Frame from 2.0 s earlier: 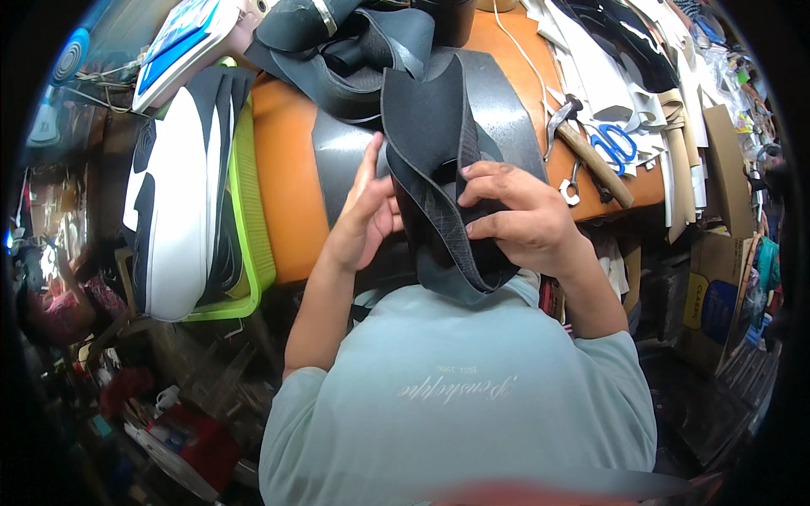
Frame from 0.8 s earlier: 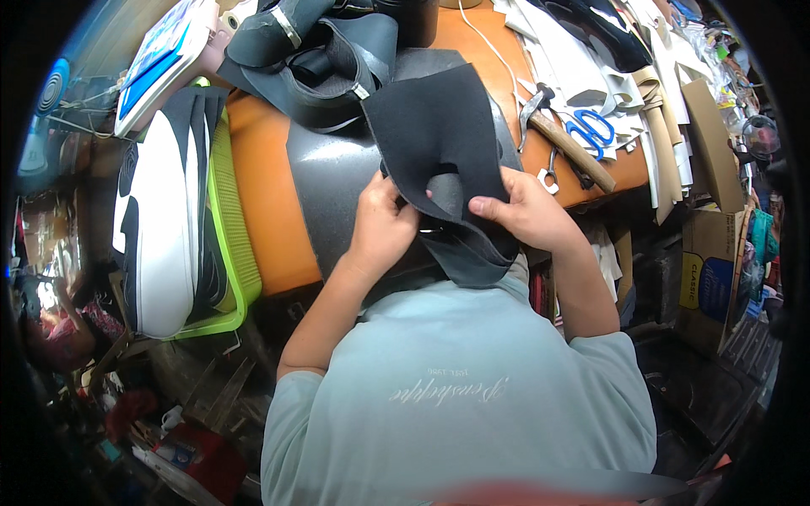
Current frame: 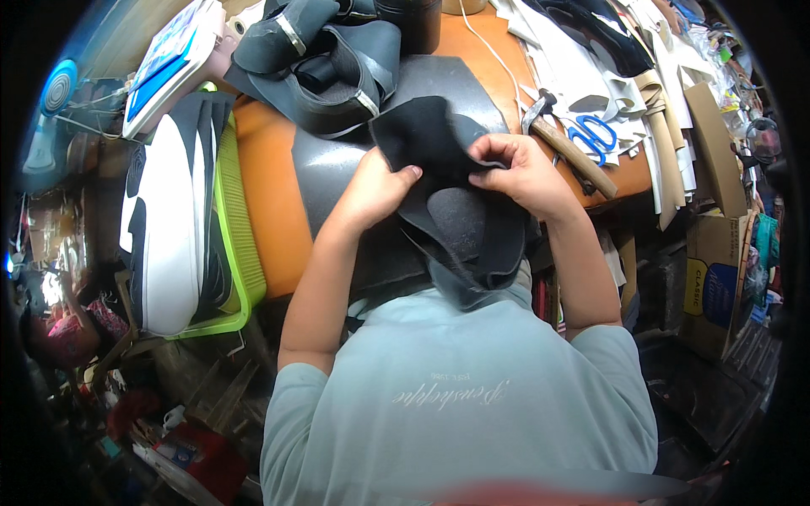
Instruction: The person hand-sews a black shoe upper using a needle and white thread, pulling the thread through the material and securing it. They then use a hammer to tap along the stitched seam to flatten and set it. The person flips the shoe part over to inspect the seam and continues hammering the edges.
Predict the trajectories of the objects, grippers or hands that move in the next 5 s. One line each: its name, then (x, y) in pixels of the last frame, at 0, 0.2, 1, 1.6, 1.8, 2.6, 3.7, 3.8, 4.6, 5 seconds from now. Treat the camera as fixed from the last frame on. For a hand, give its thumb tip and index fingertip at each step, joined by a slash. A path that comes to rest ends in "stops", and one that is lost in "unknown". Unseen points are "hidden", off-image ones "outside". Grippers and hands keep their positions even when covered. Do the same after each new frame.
wooden-handled hammer: (564, 143) (564, 143) (564, 143) (557, 136) (561, 123) (485, 190) (475, 193) (478, 191) (463, 200) (466, 209)
left hand: (423, 168)/(417, 145) (430, 173)/(424, 146) (438, 175)/(423, 143) (437, 175)/(421, 138) (436, 173)/(419, 132) (423, 193)/(404, 134) (416, 202)/(400, 148) (417, 202)/(401, 147) (406, 229)/(384, 139) (406, 229)/(388, 136)
right hand: (470, 177)/(458, 133) (484, 159)/(480, 124) (459, 171)/(466, 97) (560, 152)/(563, 129) (559, 141)/(567, 122) (496, 211)/(477, 191) (486, 212)/(473, 192) (487, 213)/(475, 192) (478, 222)/(460, 207) (481, 224)/(450, 208)

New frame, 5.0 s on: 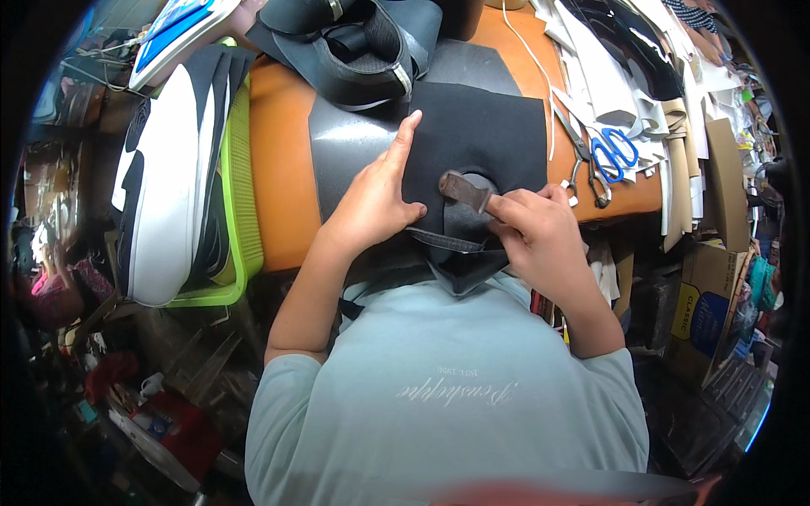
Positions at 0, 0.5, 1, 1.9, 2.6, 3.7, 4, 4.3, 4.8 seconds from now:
black shoe upper: (473, 180) (472, 181) (471, 180) (479, 137) (421, 131) (434, 125) stops
wooden-handled hammer: (489, 202) (487, 213) (486, 217) (598, 162) (586, 151) (511, 175) (521, 184) (517, 190) (518, 200)
left hand: (419, 215)/(413, 117) (420, 227)/(414, 198) (419, 225)/(419, 190) (449, 181)/(459, 149) (451, 186)/(470, 146) (453, 190)/(462, 147) (445, 188)/(452, 154) (444, 178)/(454, 155) (439, 180)/(446, 170)
right hand: (500, 220)/(473, 199) (506, 233)/(477, 207) (497, 238)/(492, 229) (493, 196)/(506, 167) (584, 159)/(589, 130) (510, 195)/(500, 172) (516, 205)/(505, 183) (513, 218)/(508, 203) (514, 224)/(497, 203)

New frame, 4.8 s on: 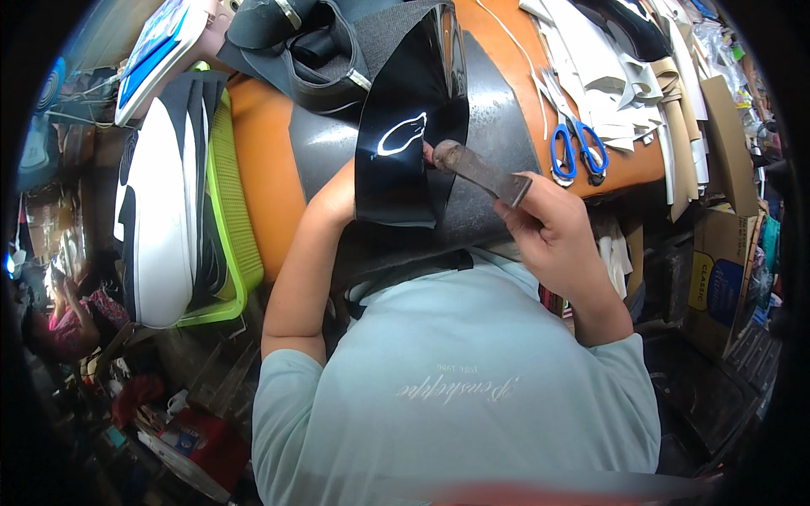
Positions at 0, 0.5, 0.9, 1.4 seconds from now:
wooden-handled hammer: (501, 185) (477, 208) (488, 211) (489, 205)
left hand: (424, 172)/(432, 161) (430, 213)/(432, 165) (428, 214)/(434, 166) (423, 205)/(434, 166)
right hand: (503, 210)/(483, 191) (487, 225)/(466, 207) (492, 234)/(474, 217) (502, 222)/(484, 201)

